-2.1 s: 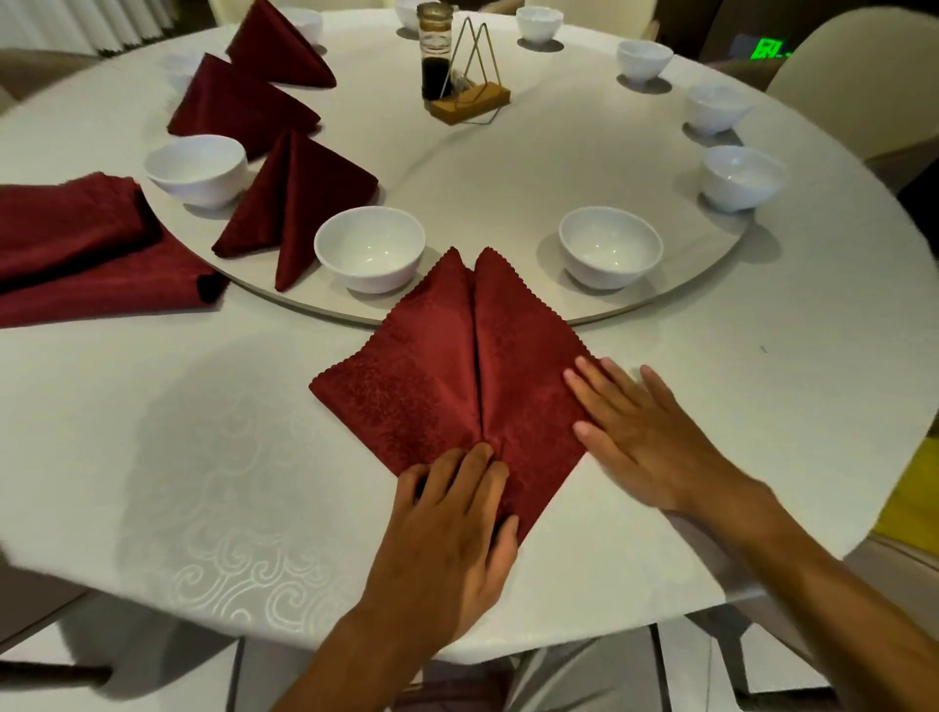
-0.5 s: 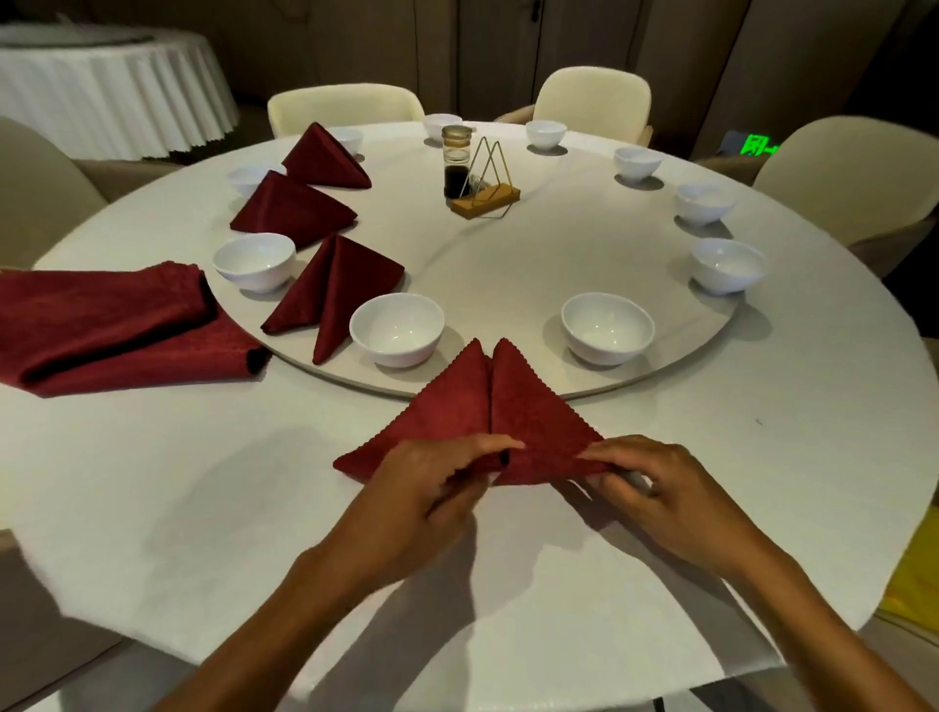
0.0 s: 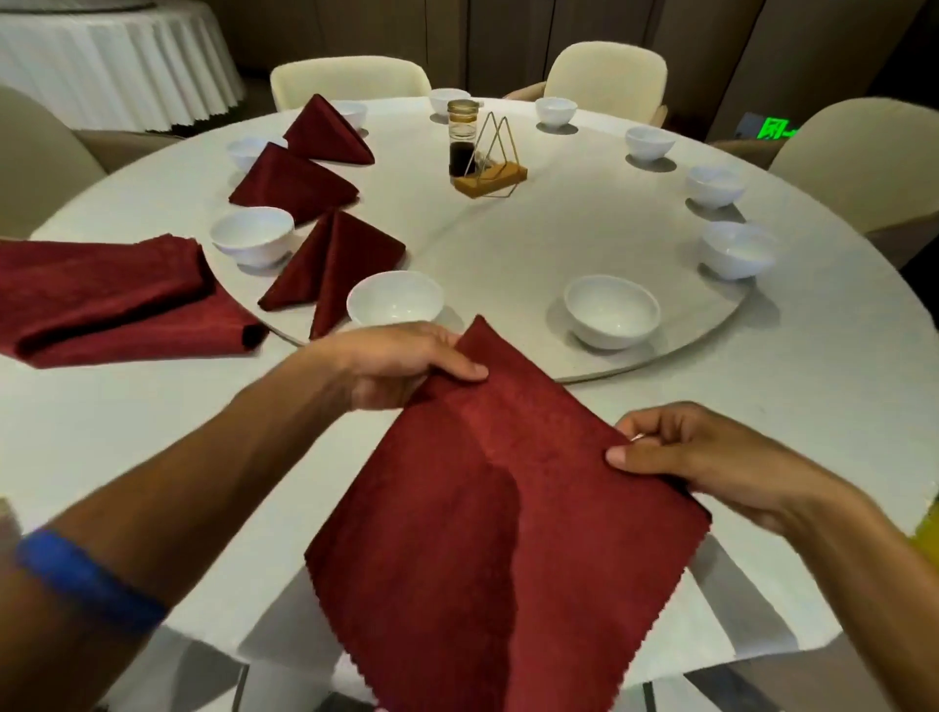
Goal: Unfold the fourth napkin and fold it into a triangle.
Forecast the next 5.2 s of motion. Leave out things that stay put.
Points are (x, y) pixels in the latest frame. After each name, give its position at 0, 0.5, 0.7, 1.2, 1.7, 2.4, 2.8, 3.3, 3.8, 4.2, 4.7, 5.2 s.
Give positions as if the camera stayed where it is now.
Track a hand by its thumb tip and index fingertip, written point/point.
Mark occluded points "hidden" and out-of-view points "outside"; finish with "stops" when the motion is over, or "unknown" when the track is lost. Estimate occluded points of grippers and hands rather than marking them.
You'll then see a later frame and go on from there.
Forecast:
dark red cloth napkin: (506, 529) (485, 555) (488, 570) (493, 568) (484, 571) (481, 548) (487, 494) (481, 564) (497, 522) (487, 496) (486, 492) (504, 487)
left hand: (485, 383)/(499, 391) (449, 430)/(454, 398) (476, 425)/(490, 388) (480, 447)/(489, 401) (435, 493)/(450, 434) (421, 460)/(431, 453) (425, 416)/(430, 412) (394, 530)/(415, 516) (436, 592)/(455, 560) (369, 522)/(376, 492) (380, 518)/(390, 497) (496, 445)/(495, 450)
right hand: (605, 464)/(612, 476) (520, 433)/(526, 415) (496, 410)/(493, 389) (618, 506)/(620, 448) (506, 469)/(516, 415) (519, 434)/(523, 434) (534, 393)/(534, 401) (578, 551)/(572, 541) (574, 539)/(564, 523) (531, 566)/(503, 500) (503, 575)/(505, 502) (497, 574)/(510, 518)

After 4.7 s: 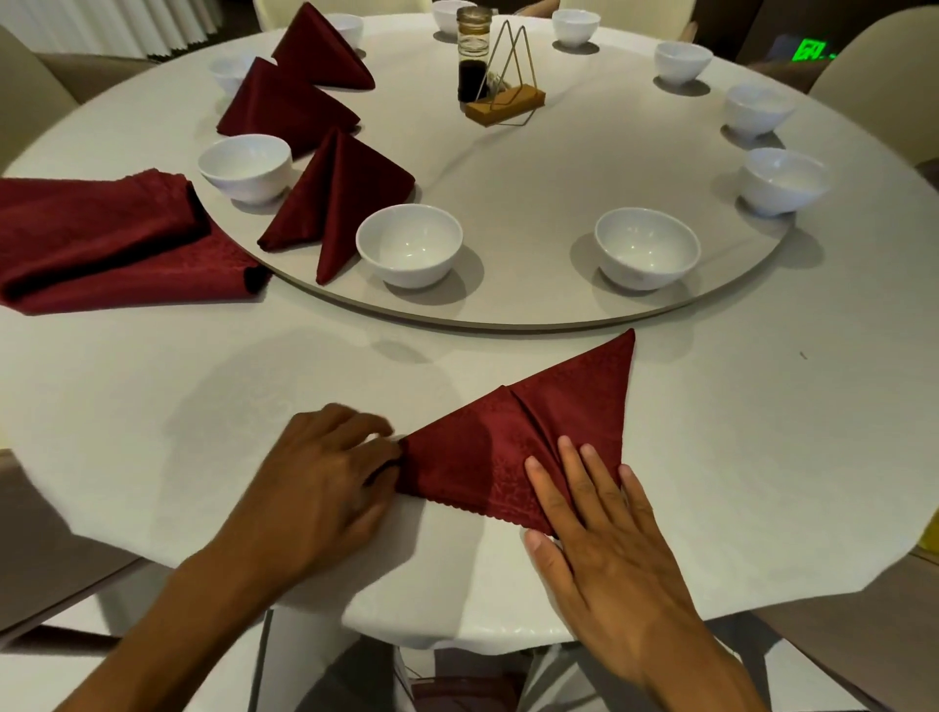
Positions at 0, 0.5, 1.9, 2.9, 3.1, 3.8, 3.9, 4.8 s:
dark red cloth napkin: (516, 440) (532, 435) (545, 434) (559, 442) (529, 470) (532, 432) stops
left hand: (406, 466)/(413, 446) (522, 392)/(522, 397) (537, 411)/(537, 362) (564, 403)/(620, 336) (534, 414)/(575, 363) (455, 475)/(463, 465) (452, 475)/(457, 463) (532, 445)/(533, 383)
right hand: (537, 523)/(535, 451) (528, 522)/(538, 467) (570, 485)/(598, 417) (570, 462)/(562, 417) (578, 461)/(557, 446) (636, 483)/(620, 465) (639, 497)/(615, 465) (544, 422)/(562, 361)

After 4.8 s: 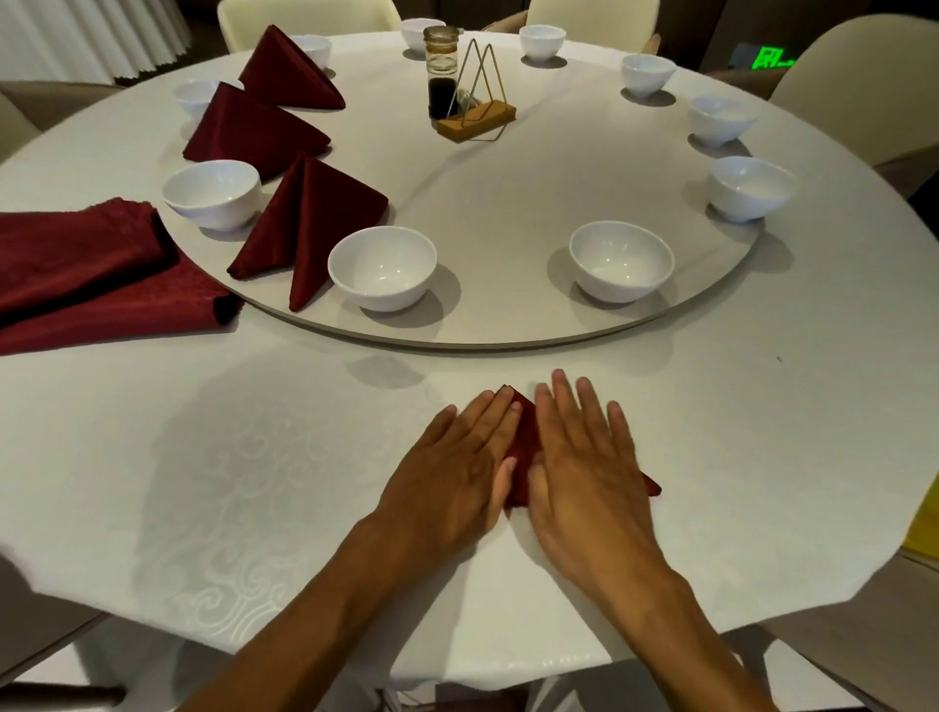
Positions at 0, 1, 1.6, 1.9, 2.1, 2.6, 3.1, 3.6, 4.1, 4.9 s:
dark red cloth napkin: (522, 455) (512, 473) (543, 502) (516, 482) (503, 480) (507, 485) (506, 480) (536, 482) (499, 271) (498, 257)
left hand: (516, 469)/(515, 404) (483, 467)/(477, 453) (510, 484)/(504, 373) (485, 468)/(490, 427) (484, 472)/(485, 412) (480, 484)/(488, 427) (452, 510)/(459, 446) (457, 503)/(457, 427) (510, 303)/(497, 288) (480, 366)/(467, 335)
right hand: (527, 445)/(543, 381) (550, 475)/(554, 444) (549, 448)/(523, 430) (544, 414)/(528, 408) (513, 450)/(513, 410) (527, 456)/(541, 392) (565, 467)/(567, 411) (521, 432)/(538, 427) (494, 219)/(519, 227) (526, 312)/(548, 310)

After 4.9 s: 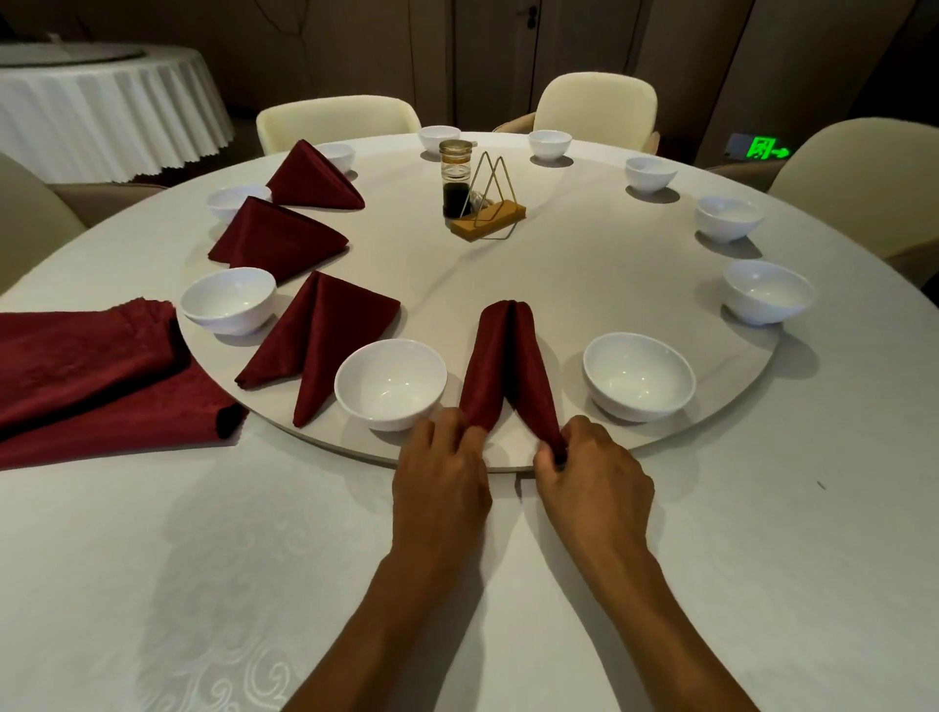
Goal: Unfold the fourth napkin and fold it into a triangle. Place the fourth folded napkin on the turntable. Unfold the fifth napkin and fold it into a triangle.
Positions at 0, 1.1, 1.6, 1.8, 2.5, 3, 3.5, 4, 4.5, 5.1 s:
dark red cloth napkin: (509, 370) (306, 328) stops
dark red cloth napkin: hidden hidden (100, 442) (97, 451) (258, 571) outside outside (215, 684) (252, 675) (412, 693)
pile of dark red napkins: (103, 382) (103, 382) (40, 385) (24, 397) (70, 493) (5, 551) (83, 522) (102, 433) (65, 422) (61, 448)
left hand: (491, 490)/(477, 456) (345, 489)/(324, 425) (163, 463)/(174, 459) (164, 489)/(175, 490) (147, 587)/(165, 564) (248, 615)/(276, 574) (164, 648)/(181, 571) (76, 498)/(84, 467) (84, 503)/(79, 486) (385, 629)/(389, 552)
right hand: (540, 433)/(563, 429) (515, 499)/(536, 438) (435, 517)/(470, 449) (395, 581)/(397, 525) (335, 591)/(327, 567) outside outside (419, 701)/(390, 711) (528, 700)/(486, 698) outside

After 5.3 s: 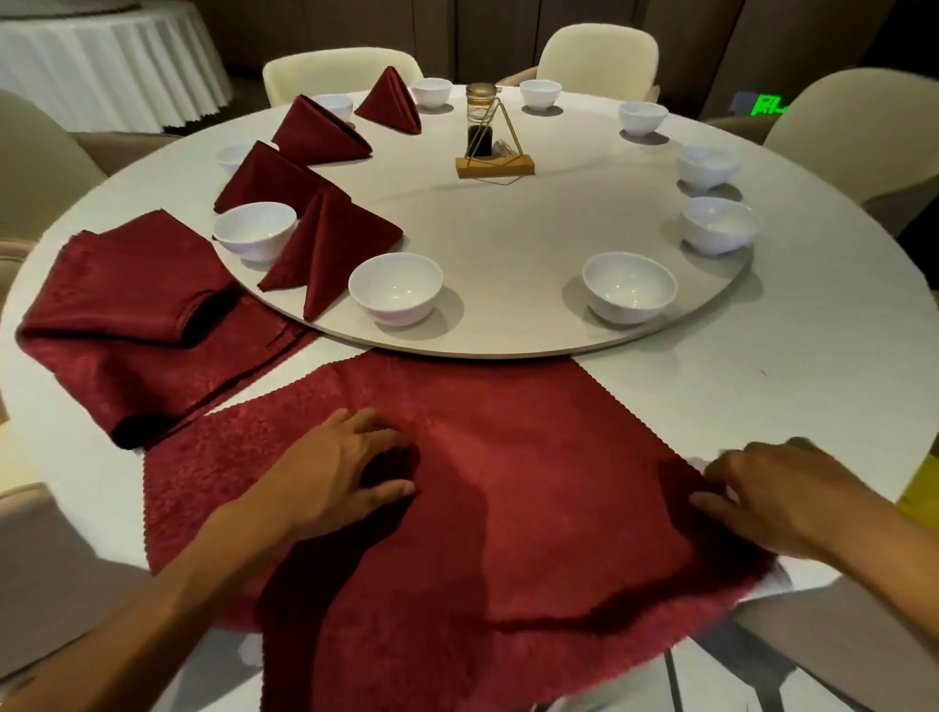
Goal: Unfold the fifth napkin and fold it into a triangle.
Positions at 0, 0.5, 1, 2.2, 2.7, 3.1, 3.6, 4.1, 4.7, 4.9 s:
dark red cloth napkin: (455, 521) (486, 536) (496, 423) (487, 428) (510, 429) (518, 457) (514, 465) (504, 468) stops
left hand: (417, 481)/(420, 445) (387, 427)/(387, 417) (367, 290)/(360, 263) (393, 417)/(378, 436) (420, 519)/(440, 503) (421, 448)/(426, 414) (427, 401)/(425, 384) (403, 385)/(411, 380) (402, 380)/(419, 375) (411, 376)/(421, 362)
right hand: (678, 470)/(703, 488) (562, 390)/(580, 378) (604, 264)/(610, 258) (607, 404)/(615, 424) (637, 519)/(621, 486) (555, 423)/(542, 382) (551, 394)/(554, 399) (511, 361)/(523, 330) (519, 338)/(542, 312) (514, 340)/(537, 312)

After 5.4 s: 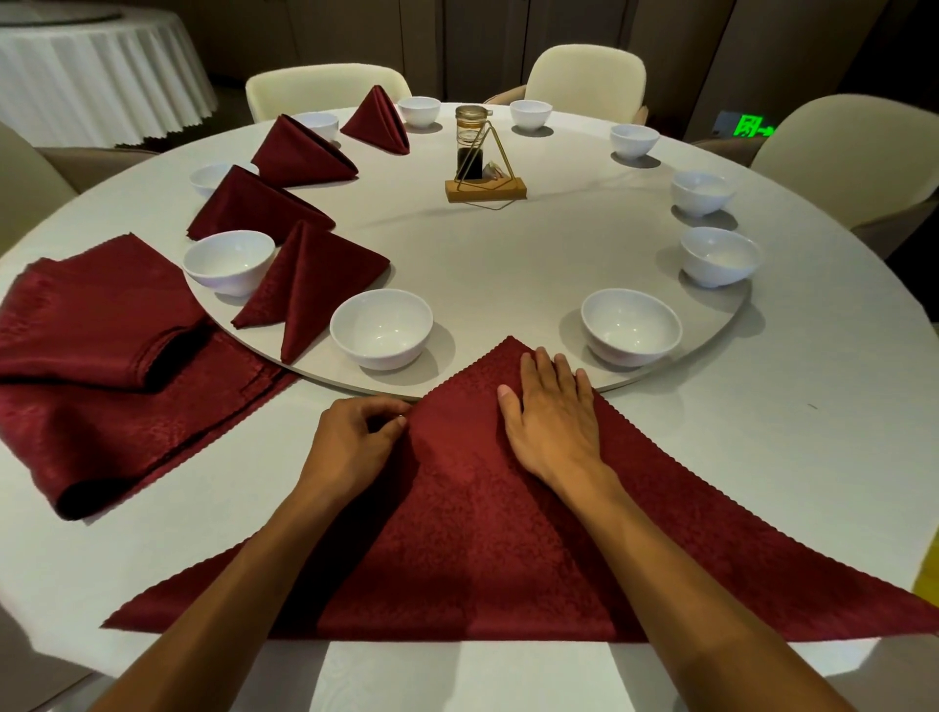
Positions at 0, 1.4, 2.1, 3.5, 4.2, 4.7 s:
dark red cloth napkin: (491, 521) (488, 500) (474, 503) (560, 508) (539, 502) (542, 500)
left hand: (403, 415)/(421, 407) (541, 605)/(534, 540) (140, 631)/(130, 527) (450, 347)/(452, 309) (354, 474)/(355, 460) (509, 688)/(508, 611)
right hand: (508, 384)/(532, 350) (656, 610)/(666, 529) (543, 581)/(560, 521) (518, 600)/(513, 604) (521, 595)/(519, 592) (529, 634)/(529, 599)

